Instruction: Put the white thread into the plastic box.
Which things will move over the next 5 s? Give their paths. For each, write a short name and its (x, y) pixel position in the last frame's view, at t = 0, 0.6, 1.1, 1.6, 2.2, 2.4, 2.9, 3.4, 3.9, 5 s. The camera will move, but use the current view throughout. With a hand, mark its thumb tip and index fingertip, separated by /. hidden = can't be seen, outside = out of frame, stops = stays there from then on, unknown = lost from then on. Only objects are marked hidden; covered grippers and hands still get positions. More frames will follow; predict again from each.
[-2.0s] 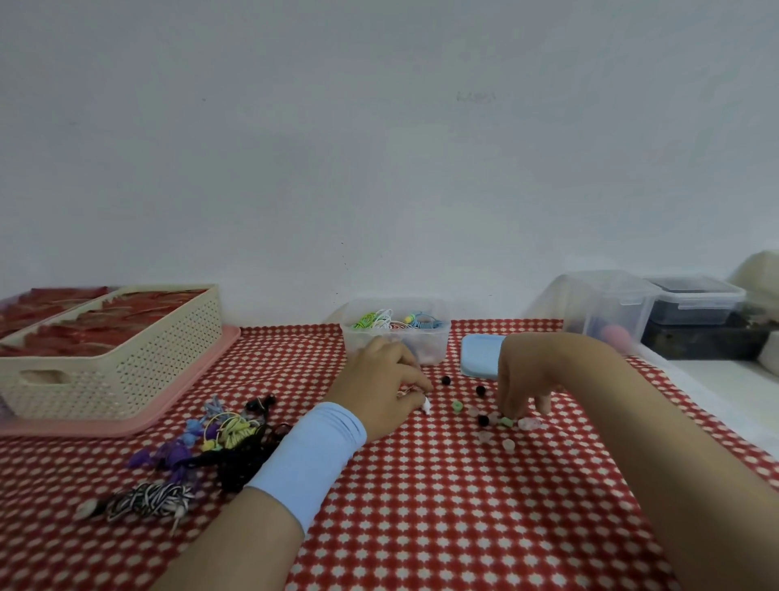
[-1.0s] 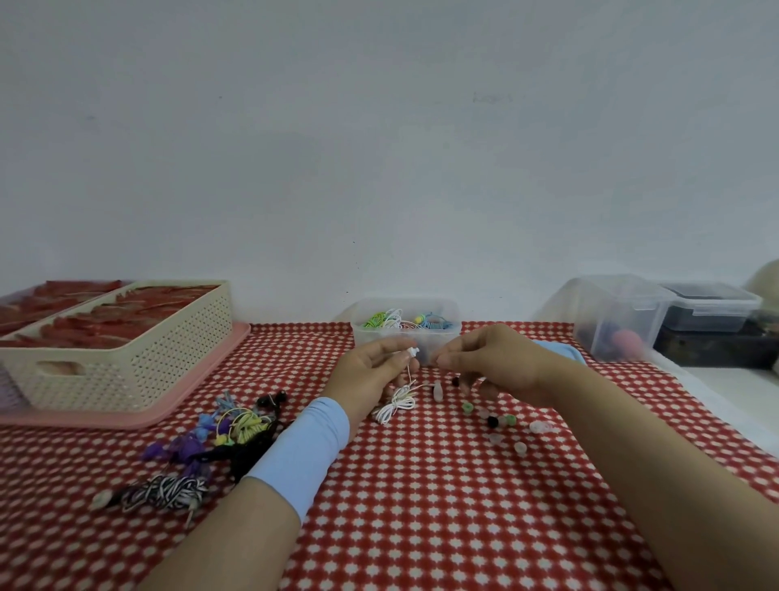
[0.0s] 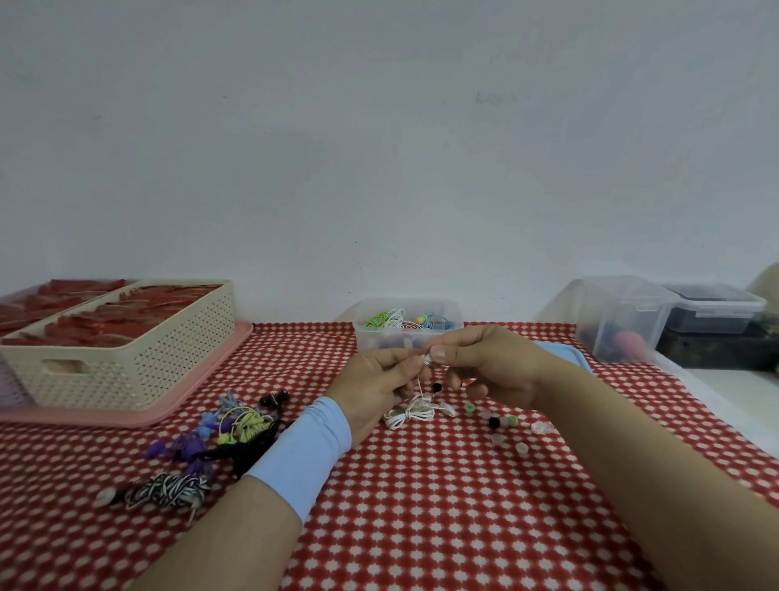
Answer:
right hand: (431, 356)/(416, 358) (430, 354)/(422, 352) (428, 364)/(424, 357) (428, 357)/(421, 357) (435, 368)/(418, 361) (429, 362)/(416, 356) (428, 359)/(417, 354) (424, 369)/(424, 365) (437, 347)/(420, 346) (439, 364)/(434, 355)

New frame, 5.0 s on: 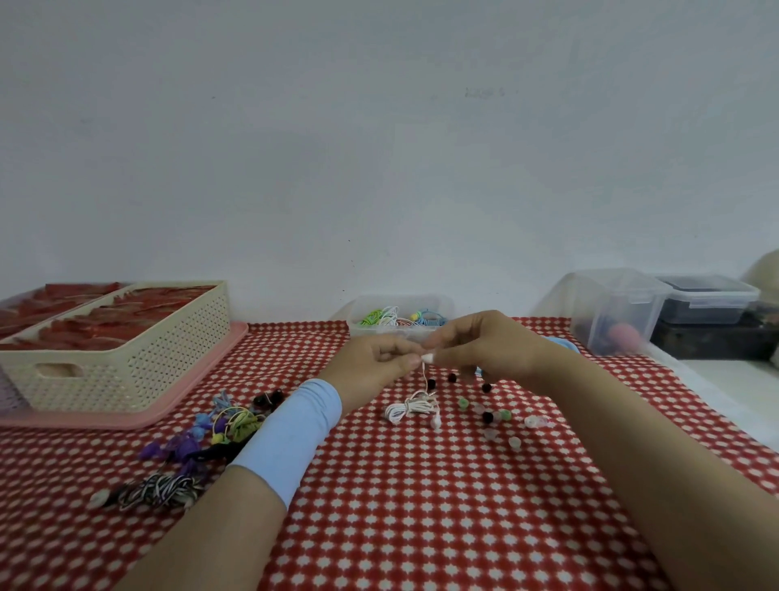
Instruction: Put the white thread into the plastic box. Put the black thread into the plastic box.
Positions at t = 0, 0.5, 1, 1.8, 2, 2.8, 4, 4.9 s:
white coiled earphones: (413, 406) (417, 400) (406, 323) (401, 320) stops
black coiled earphones: hidden hidden hidden (284, 448) (284, 448) (304, 459) (374, 395) (405, 385)
bunch of multicolored earphones: (209, 450) (209, 450) (209, 450) (209, 450) (209, 450) (86, 487) (310, 407) (329, 397)
left hand: (418, 358)/(428, 352) (408, 405)/(412, 389) (404, 326)/(404, 311) (387, 309)/(399, 307) (337, 323)/(350, 322) (188, 507)/(214, 419) (362, 396)/(376, 370) (398, 370)/(405, 347)
right hand: (431, 360)/(426, 351) (424, 401)/(428, 400) (440, 322)/(433, 310) (423, 290)/(412, 290) (360, 316)/(350, 323) (244, 490)/(222, 426) (391, 395)/(386, 395) (405, 362)/(393, 343)

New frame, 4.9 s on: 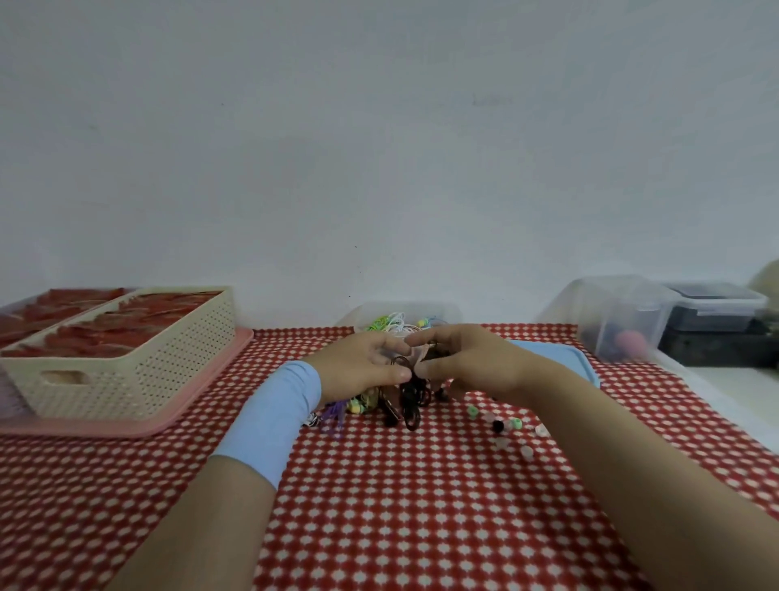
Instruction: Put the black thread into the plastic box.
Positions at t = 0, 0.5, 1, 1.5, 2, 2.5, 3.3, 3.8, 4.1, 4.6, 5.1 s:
black coiled earphones: (414, 392) (429, 362) (421, 359) (422, 361) (403, 435) (387, 461) (413, 462) stops
bunch of multicolored earphones: (351, 408) (332, 406) (294, 430) stops
black ear tip: (441, 395) (441, 395) (441, 395) (441, 395) (444, 396) (443, 388) (440, 373) (439, 386) (436, 391) (431, 392) (437, 387)
left hand: (409, 378)/(415, 355) (356, 389)/(372, 371) (426, 362)/(425, 328) (415, 361)/(418, 374) (393, 436)/(410, 420) (422, 436)/(423, 417) (419, 384)/(433, 376) (424, 398)/(442, 388) stops
right hand: (416, 370)/(403, 350) (428, 337)/(423, 340) (421, 339)/(419, 340) (436, 354)/(433, 362) (446, 400)/(433, 391) (440, 396)/(427, 387) (444, 378)/(436, 383) (445, 388)/(428, 392) (436, 395)/(421, 396) (434, 396)/(418, 395) (442, 385)/(432, 380)

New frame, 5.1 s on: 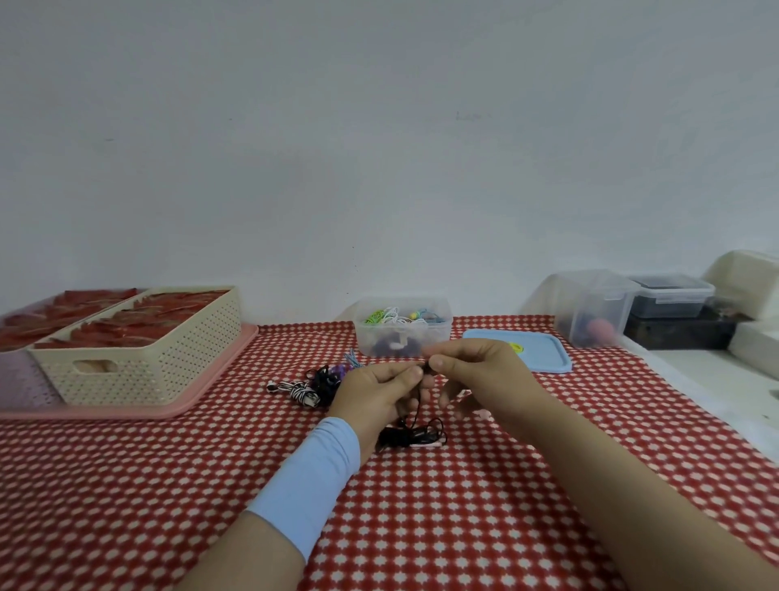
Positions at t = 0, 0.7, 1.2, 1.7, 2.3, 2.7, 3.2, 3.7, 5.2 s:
black coiled earphones: (410, 435) (411, 439) (411, 438) (412, 439) (411, 440) (413, 439) (409, 443) (404, 418) (406, 428)
black ear tip: (427, 367) (425, 382) (430, 381) (429, 378) (428, 385) (427, 375) (423, 374) (416, 357) (419, 365)
left hand: (418, 373)/(430, 369) (419, 385)/(429, 380) (421, 387)/(432, 380) (421, 385)/(430, 377) (420, 389)/(433, 385) (420, 381)/(433, 379) (417, 378)/(429, 379) (410, 364)/(418, 352) (412, 366)/(421, 365)
right hand: (430, 363)/(422, 358) (430, 379)/(415, 372) (431, 385)/(417, 379) (431, 380)/(418, 378) (436, 381)/(422, 377) (432, 375)/(418, 370) (429, 372)/(419, 366) (418, 361)/(413, 376) (428, 366)/(414, 362)

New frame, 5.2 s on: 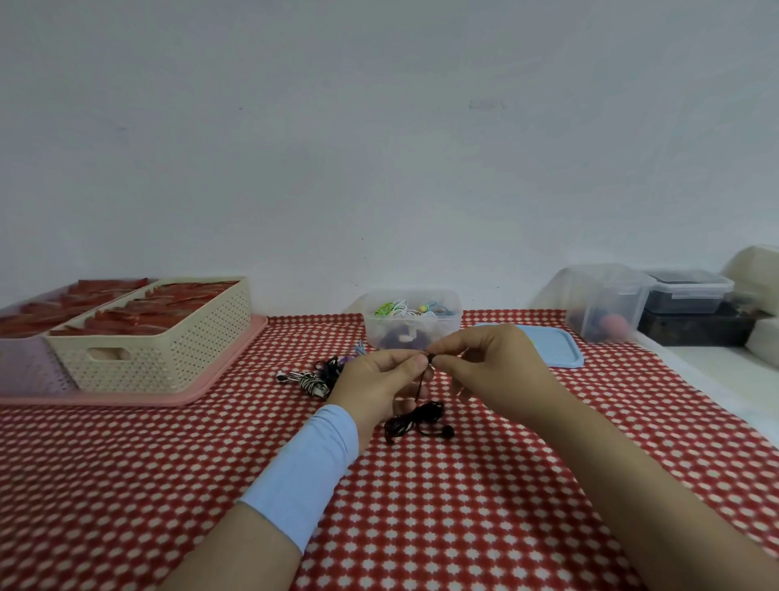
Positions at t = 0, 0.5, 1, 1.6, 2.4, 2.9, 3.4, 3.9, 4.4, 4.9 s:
black coiled earphones: (416, 419) (423, 420) (430, 430) (434, 438) (429, 435) stops
black ear tip: (430, 357) (428, 355) (437, 369) (433, 365) (443, 381) (436, 364) (437, 365) (436, 374) (436, 369) (441, 376)
left hand: (423, 358)/(431, 356) (422, 358)/(433, 359) (433, 370)/(448, 370) (430, 363)/(443, 369) (443, 381)/(446, 380) (431, 375)/(433, 366) (430, 374)/(432, 362) (431, 370)/(439, 374) (427, 373)/(437, 368) (433, 379)/(439, 370)
right hand: (439, 358)/(425, 353) (434, 352)/(423, 349) (440, 373)/(424, 368) (440, 366)/(427, 360) (443, 381)/(430, 378) (441, 370)/(429, 357) (439, 370)/(433, 361) (439, 378)/(434, 370) (444, 363)/(430, 359) (442, 375)/(433, 371)

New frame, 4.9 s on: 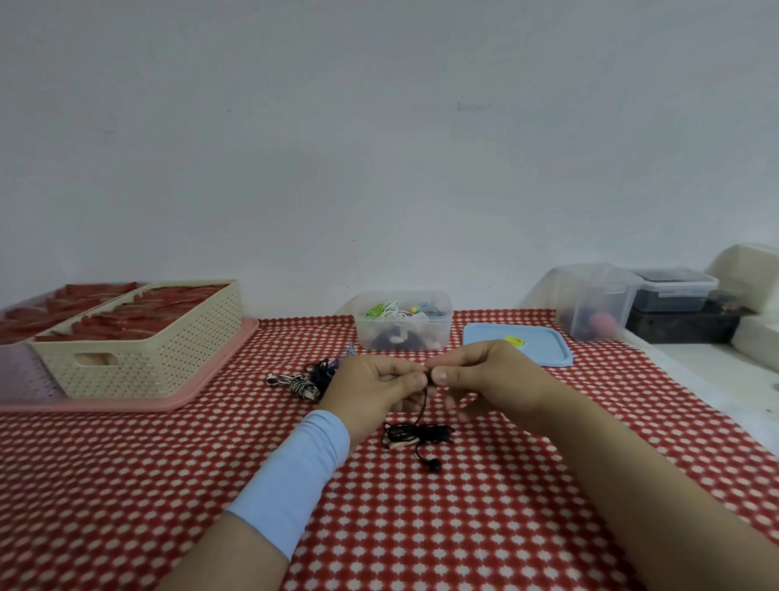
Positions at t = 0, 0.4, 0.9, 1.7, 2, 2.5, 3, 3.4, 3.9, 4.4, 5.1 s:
black coiled earphones: (419, 434) (416, 434) (418, 433) (412, 404) (416, 403) (412, 411) (413, 416) (410, 417) (413, 414) (415, 419) (407, 420)
black ear tip: (430, 377) (409, 377) hidden hidden hidden hidden hidden hidden hidden hidden hidden
black ear tip: hidden (481, 395) (465, 380) (438, 355) (432, 357) (426, 365) (421, 365) (422, 366) (423, 363) (421, 366) (416, 369)
left hand: (422, 380)/(427, 371) (403, 374)/(405, 373) (417, 395)/(426, 392) (402, 362)/(417, 356) (399, 361)/(418, 355) (406, 366)/(419, 358) (410, 371)/(424, 368) (412, 368)/(426, 362) (416, 367)/(432, 366) (415, 370)/(429, 377) (409, 371)/(418, 377)
right hand: (431, 376)/(421, 372) (463, 357)/(457, 358) (477, 396)/(472, 398) (442, 350)/(428, 347) (437, 352)/(423, 350) (427, 361)/(413, 361) (425, 362)/(411, 363) (427, 365)/(407, 364) (425, 360)/(409, 362) (425, 360)/(417, 361) (421, 372)/(415, 368)

